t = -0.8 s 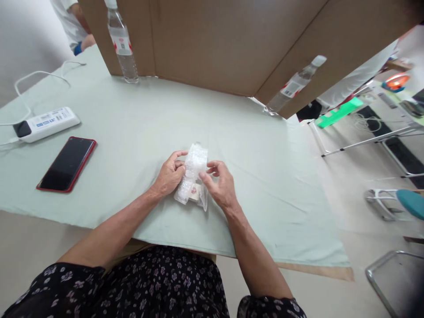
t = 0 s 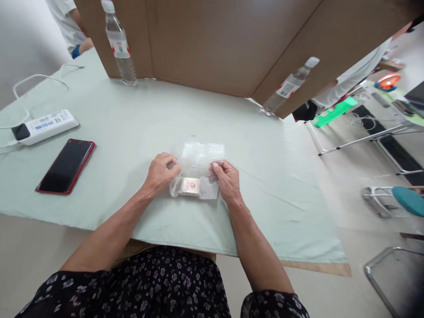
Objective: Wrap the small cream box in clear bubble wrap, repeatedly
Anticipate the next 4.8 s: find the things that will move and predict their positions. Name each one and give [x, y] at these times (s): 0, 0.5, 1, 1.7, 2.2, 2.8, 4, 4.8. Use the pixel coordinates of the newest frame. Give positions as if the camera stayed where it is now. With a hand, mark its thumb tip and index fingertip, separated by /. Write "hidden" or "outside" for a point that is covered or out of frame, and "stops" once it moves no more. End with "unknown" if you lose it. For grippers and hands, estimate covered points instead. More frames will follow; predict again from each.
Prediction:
small cream box with red logo: [190, 186] [190, 186] [190, 186] [243, 167] [240, 168] [240, 168] [197, 177] [195, 179]
clear bubble wrap sheet: [197, 171] [195, 167] [192, 179] stops
left hand: [177, 166]/[176, 168] [176, 158]/[174, 153] [177, 195]/[176, 199] [189, 194]/[193, 167] [188, 196]/[190, 164] [186, 199]/[188, 165] [183, 194]/[187, 162] [182, 186]/[186, 160]
right hand: [214, 163]/[212, 167] [222, 164]/[223, 154] [210, 202]/[208, 203] [240, 166]/[246, 156] [202, 196]/[202, 167] [207, 203]/[206, 171] [194, 185]/[189, 167] [201, 196]/[200, 176]

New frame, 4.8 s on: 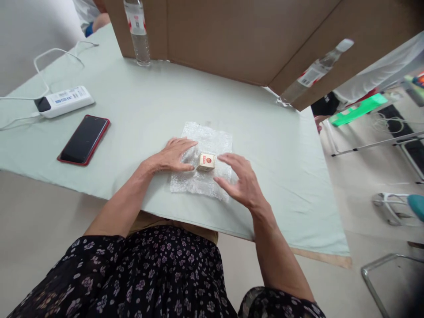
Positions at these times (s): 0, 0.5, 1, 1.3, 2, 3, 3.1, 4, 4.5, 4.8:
clear bubble wrap sheet: [203, 161] [206, 152] [207, 147] [208, 150] [209, 150] [207, 152] [208, 151] [214, 151] [220, 151] [220, 152]
left hand: [192, 169]/[197, 145] [203, 171]/[208, 155] [205, 159]/[201, 161] [202, 161]/[198, 163] [203, 160]/[198, 160] [179, 157]/[171, 152] [179, 159]/[172, 157] [193, 158]/[190, 156] [202, 160]/[200, 158] [202, 163]/[205, 164]
right hand: [211, 179]/[212, 159] [217, 174]/[213, 175] [214, 158]/[215, 161] [214, 161]/[215, 165] [204, 169]/[204, 167] [206, 167]/[200, 161] [206, 167]/[201, 163] [206, 168]/[197, 162] [205, 172]/[201, 166] [211, 173]/[204, 170]

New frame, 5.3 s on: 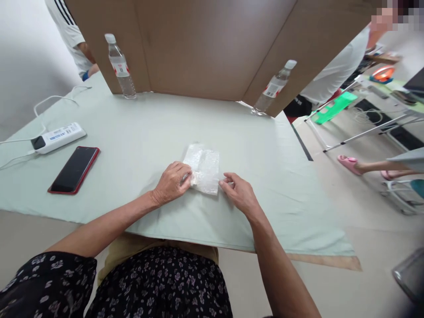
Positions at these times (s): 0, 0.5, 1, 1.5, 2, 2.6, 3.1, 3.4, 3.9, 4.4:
clear bubble wrap sheet: [202, 169] [202, 168] [198, 167] [196, 165] [195, 163] [196, 165] [196, 163] [199, 162] [191, 182] [192, 181]
left hand: [188, 175]/[191, 177] [189, 175]/[192, 176] [191, 176]/[194, 177] [190, 177]/[194, 176] [190, 177]/[192, 170] [190, 177]/[198, 173] [190, 177]/[199, 175] [190, 177]/[197, 173] [192, 180]/[189, 174] [183, 185]/[192, 172]
right hand: [222, 179]/[221, 174] [208, 176]/[219, 167] [202, 174]/[215, 158] [196, 176]/[206, 159] [199, 182]/[197, 158] [210, 165]/[216, 155] [193, 151]/[198, 153] [194, 153]/[196, 155] [194, 183]/[187, 182] [197, 181]/[188, 176]

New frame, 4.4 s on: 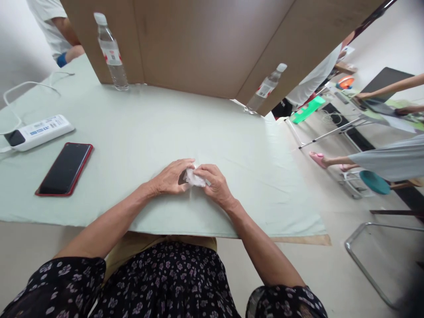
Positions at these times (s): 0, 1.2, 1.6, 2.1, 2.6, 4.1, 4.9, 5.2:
small cream box with red logo: [193, 179] [189, 177] [189, 178] [188, 178] [186, 182] [185, 176] stops
clear bubble wrap sheet: [195, 178] [190, 172] [190, 175] [188, 174] [186, 179] [184, 176] stops
left hand: [186, 182]/[195, 169] [192, 171]/[192, 167] [190, 175]/[193, 170] [188, 173]/[192, 168] [187, 175]/[190, 175] [183, 172]/[188, 169] [183, 169]/[187, 164] [181, 163]/[183, 160]
right hand: [199, 178]/[191, 173] [192, 175]/[190, 166] [190, 177]/[190, 168] [192, 176]/[193, 159] [188, 173]/[187, 166] [188, 179]/[186, 178] [191, 178]/[193, 174] [191, 178]/[191, 170]

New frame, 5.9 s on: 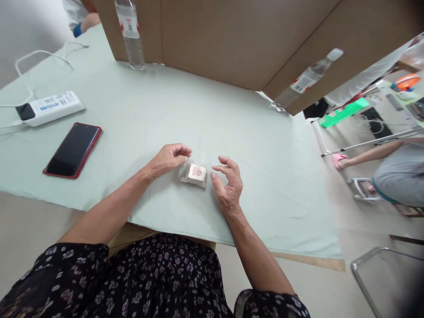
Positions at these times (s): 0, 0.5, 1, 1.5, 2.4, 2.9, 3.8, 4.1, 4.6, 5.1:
small cream box with red logo: [196, 174] [194, 173] [197, 176] [189, 185] [199, 174] [199, 174] [199, 174] [199, 174] [255, 161] [255, 163]
clear bubble wrap sheet: [194, 173] [192, 172] [196, 171] [198, 170] [200, 163] [198, 160] [200, 162] [198, 168] [200, 169] [200, 164]
left hand: [188, 160]/[191, 154] [188, 161]/[192, 157] [192, 164]/[196, 156] [194, 160]/[193, 145] [192, 152]/[187, 149] [180, 153]/[180, 156] [183, 172]/[192, 166] [181, 170]/[185, 171] [188, 176]/[197, 157] [193, 175]/[197, 155]
right hand: [213, 173]/[211, 169] [201, 175]/[199, 171] [207, 158]/[203, 160] [217, 125]/[215, 128] [217, 155]/[215, 159] [225, 152]/[222, 156] [213, 179]/[208, 179] [207, 173]/[205, 173] [248, 159]/[256, 150] [205, 189]/[209, 157]

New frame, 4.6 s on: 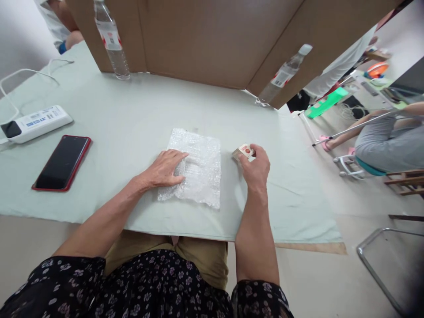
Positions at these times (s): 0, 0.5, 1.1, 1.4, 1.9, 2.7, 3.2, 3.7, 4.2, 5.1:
small cream box with red logo: [244, 155] [245, 157] [245, 157] [242, 156] [195, 165] [193, 164] [193, 164] [194, 163] [194, 166] [192, 167]
clear bubble wrap sheet: [192, 168] [192, 163] [191, 164] [191, 164] [191, 164] [190, 163] [192, 151] [194, 150] [195, 154] [195, 155]
left hand: [182, 176]/[188, 157] [186, 175]/[188, 155] [181, 174]/[185, 153] [180, 178]/[185, 153] [180, 180]/[185, 152] [180, 175]/[184, 154] [188, 165]/[186, 157] [193, 159]/[185, 164] [193, 161]/[186, 164] [181, 160]/[181, 157]
right hand: [238, 154]/[245, 144] [200, 187]/[201, 156] [228, 156]/[238, 142] [237, 157]/[245, 147] [192, 172]/[190, 155] [198, 193]/[196, 181] [204, 167]/[202, 169] [200, 161]/[201, 163] [201, 161]/[200, 163] [188, 174]/[186, 165]

